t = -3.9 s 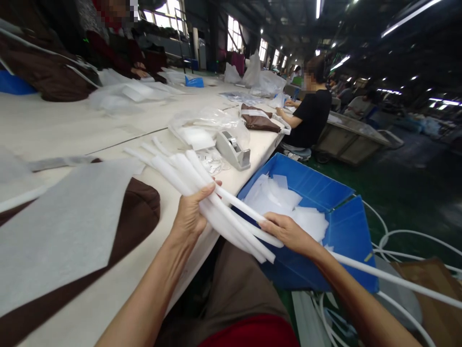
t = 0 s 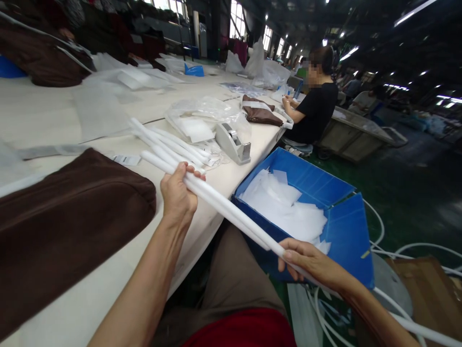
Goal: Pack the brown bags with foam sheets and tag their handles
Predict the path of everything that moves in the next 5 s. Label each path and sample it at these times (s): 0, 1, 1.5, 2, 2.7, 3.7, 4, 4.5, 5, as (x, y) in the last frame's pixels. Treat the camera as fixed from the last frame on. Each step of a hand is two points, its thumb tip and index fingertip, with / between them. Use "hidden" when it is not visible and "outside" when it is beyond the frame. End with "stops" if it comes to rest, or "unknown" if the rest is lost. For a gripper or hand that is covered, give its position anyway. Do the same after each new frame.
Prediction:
bundle of short white foam tubes: (202, 191) (239, 234) (238, 236) (211, 204) (206, 199) (229, 223) (242, 232) (247, 245) (221, 206)
long coiled white foam tubing: (401, 321) (274, 217) (298, 252) (384, 309) (392, 297) (311, 220) (248, 243) outside outside
left hand: (186, 158)/(184, 166) (217, 193)/(222, 192) (227, 211)/(232, 199) (198, 182)/(199, 182) (185, 170)/(185, 170) (200, 212)/(218, 202) (223, 229)/(230, 206) (233, 223)/(223, 196) (203, 181)/(201, 175)
right hand: (282, 252)/(277, 260) (266, 189)/(262, 192) (212, 172)/(208, 178) (234, 222)/(236, 230) (281, 244)/(278, 252) (295, 179)/(284, 176) (197, 171)/(199, 171) (193, 197)/(194, 175) (284, 243)/(284, 249)

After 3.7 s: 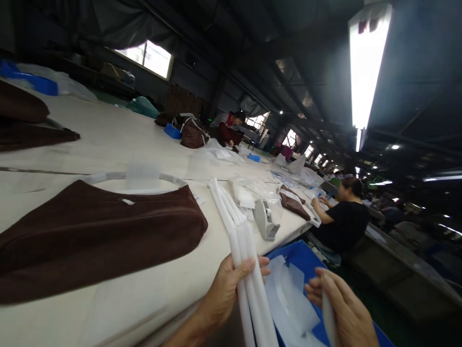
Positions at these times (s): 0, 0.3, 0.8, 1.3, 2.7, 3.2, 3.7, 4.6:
bundle of short white foam tubes: (250, 289) (258, 307) (257, 327) (244, 270) (229, 205) (225, 202) stops
bundle of short white foam tubes: hidden hidden hidden hidden hidden (260, 201) (237, 225) (241, 259)
long coiled white foam tubing: (329, 318) (281, 295) outside outside hidden hidden (248, 222) (250, 314)
left hand: (256, 258)/(262, 259) (266, 278)/(269, 266) (270, 279)/(264, 257) (252, 239)/(252, 234) (235, 167)/(234, 169) (267, 180)/(270, 188) (238, 212)/(246, 208) (246, 221)/(249, 225)
right hand: (320, 268)/(311, 266) (272, 233)/(265, 233) (257, 246)/(255, 233) (298, 344)/outside unknown

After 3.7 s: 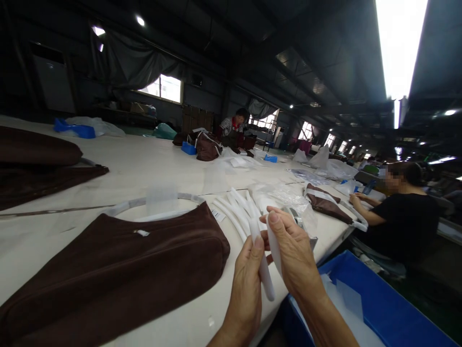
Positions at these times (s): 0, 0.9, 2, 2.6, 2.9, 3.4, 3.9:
bundle of short white foam tubes: (261, 255) (274, 305) (263, 272) outside outside (273, 284) (288, 307)
long coiled white foam tubing: (276, 251) outside hidden outside hidden hidden hidden
left hand: (260, 237)/(270, 229) (272, 248)/(278, 250) (241, 225)/(251, 231) (301, 310)/(299, 294) (306, 311)/(301, 293) (261, 243)/(264, 245) (260, 240)/(267, 241)
right hand: (272, 216)/(260, 220) outside outside (307, 261)/(296, 261) (285, 259)/(278, 254) outside outside

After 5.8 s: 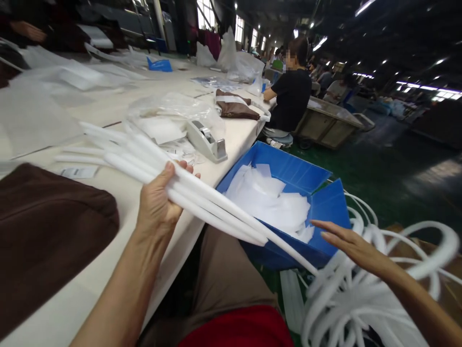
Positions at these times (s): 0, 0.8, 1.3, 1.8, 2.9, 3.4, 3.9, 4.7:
bundle of short white foam tubes: (188, 196) (190, 209) (245, 233) (251, 233) (200, 199) (223, 213) (249, 229) (251, 207)
long coiled white foam tubing: (365, 289) (351, 258) (342, 236) (340, 254) (356, 271) (364, 278) (363, 252) (352, 258)
left hand: (173, 165)/(175, 164) (132, 165)/(131, 168) (256, 212)/(253, 201) (256, 204)/(247, 189) (179, 169)/(177, 163) unknown
right hand: (323, 239)/(312, 226) (283, 225)/(282, 234) (262, 180)/(264, 168) (236, 180)/(238, 162) (264, 241)/(256, 242) (302, 216)/(301, 226) (297, 180)/(292, 171) (285, 199)/(271, 207)

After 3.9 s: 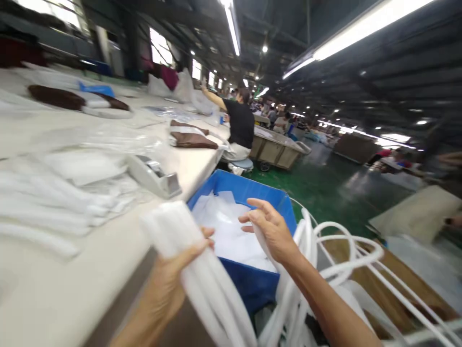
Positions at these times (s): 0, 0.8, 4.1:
bundle of short white foam tubes: (202, 284) (205, 255) hidden
left hand: (212, 238)/(208, 230) (215, 220)/(209, 216) (98, 301)/(106, 282)
right hand: (249, 214)/(246, 204) (241, 235)/(229, 246) unknown

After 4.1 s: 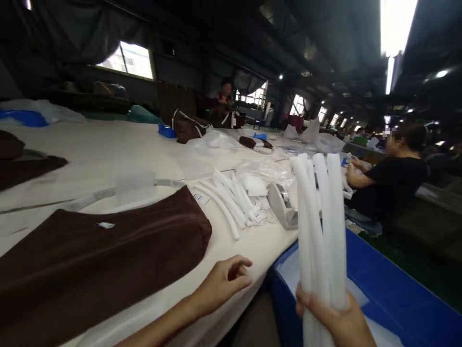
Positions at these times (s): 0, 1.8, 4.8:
left hand: (255, 280)/(255, 267) (147, 335)/(167, 320) unknown

